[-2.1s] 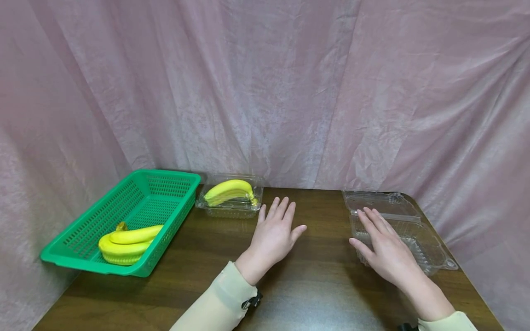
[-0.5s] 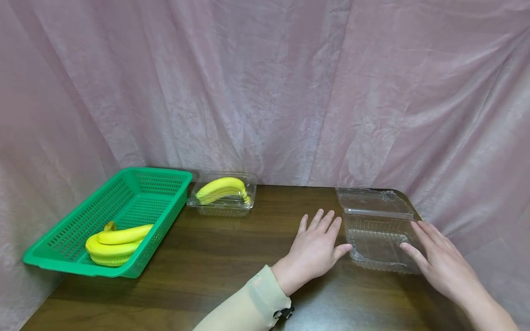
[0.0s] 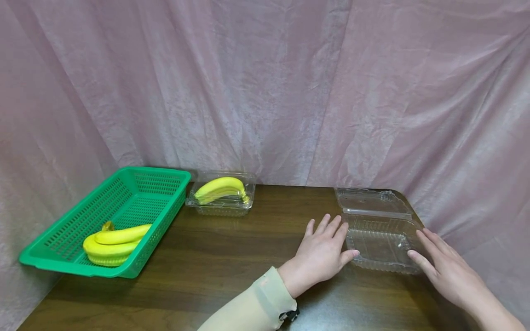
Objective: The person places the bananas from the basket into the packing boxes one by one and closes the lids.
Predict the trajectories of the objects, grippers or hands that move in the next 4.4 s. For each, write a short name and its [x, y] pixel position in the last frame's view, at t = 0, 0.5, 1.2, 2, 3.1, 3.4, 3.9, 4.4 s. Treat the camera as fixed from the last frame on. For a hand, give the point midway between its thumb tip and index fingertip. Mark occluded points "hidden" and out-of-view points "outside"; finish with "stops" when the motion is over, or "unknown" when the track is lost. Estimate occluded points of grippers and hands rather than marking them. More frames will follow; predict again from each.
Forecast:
clear plastic clamshell box: [380, 229] [380, 229] [376, 229] [357, 227] [320, 223] [313, 222] [303, 221] [296, 220]
right hand: [410, 240] [412, 244] [407, 246] [387, 242] [349, 239] [341, 237] [331, 235] [324, 232]

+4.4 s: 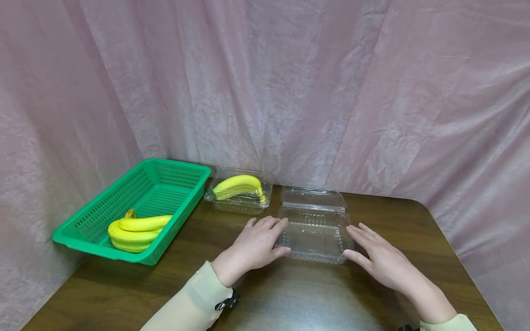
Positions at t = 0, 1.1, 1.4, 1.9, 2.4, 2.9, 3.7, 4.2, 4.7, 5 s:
left hand: [287, 234] [281, 231] [279, 233] [277, 234] [277, 234] [277, 235] [272, 220] [259, 215] [240, 207] [229, 204]

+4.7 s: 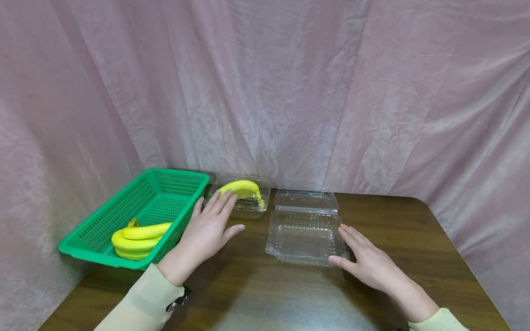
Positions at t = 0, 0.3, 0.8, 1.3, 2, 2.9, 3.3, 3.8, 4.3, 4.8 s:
left hand: [238, 211] [227, 208] [211, 205] [194, 204] [175, 205] [155, 216] [157, 223] [157, 228] [155, 232] [154, 233]

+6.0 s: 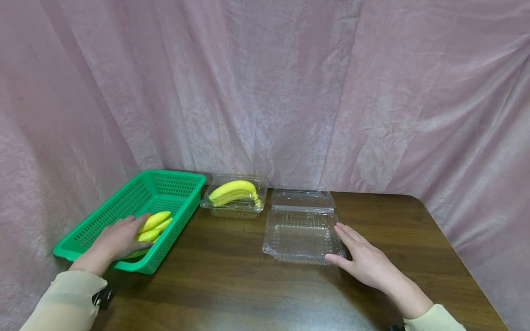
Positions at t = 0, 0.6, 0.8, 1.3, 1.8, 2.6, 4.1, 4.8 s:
bunch of yellow bananas: [139, 233] [135, 220] [135, 215] [136, 210] [144, 204] [162, 197] [209, 195] [234, 196]
left hand: [151, 228] [147, 217] [146, 213] [148, 207] [156, 202] [172, 195] [219, 195] [243, 196]

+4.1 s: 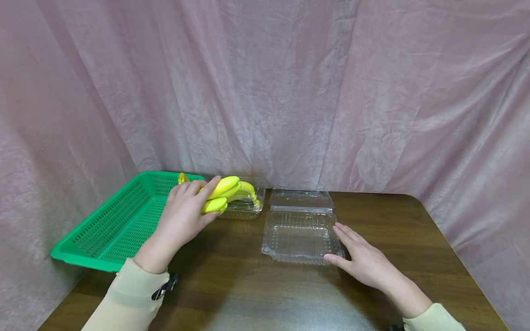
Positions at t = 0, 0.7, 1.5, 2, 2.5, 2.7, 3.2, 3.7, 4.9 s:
bunch of yellow bananas: [208, 196] [233, 197] [263, 203] [280, 209] [290, 218] [293, 221] [299, 226] [300, 230] [302, 234]
left hand: [217, 195] [242, 197] [273, 204] [289, 211] [299, 218] [303, 222] [309, 227] [311, 232] [314, 238]

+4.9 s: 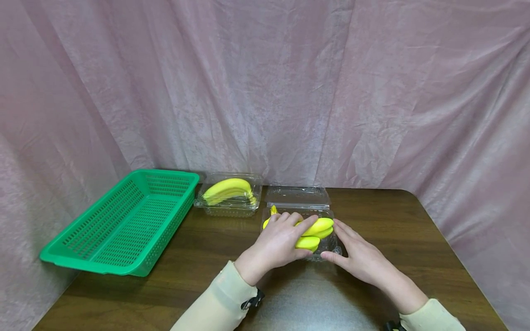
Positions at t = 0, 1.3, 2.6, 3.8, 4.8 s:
bunch of yellow bananas: [299, 232] [298, 238] [303, 242] stops
left hand: [312, 235] [309, 230] [311, 229] [282, 205] [281, 206]
right hand: [324, 235] [325, 235] [329, 239] [330, 211] [327, 208]

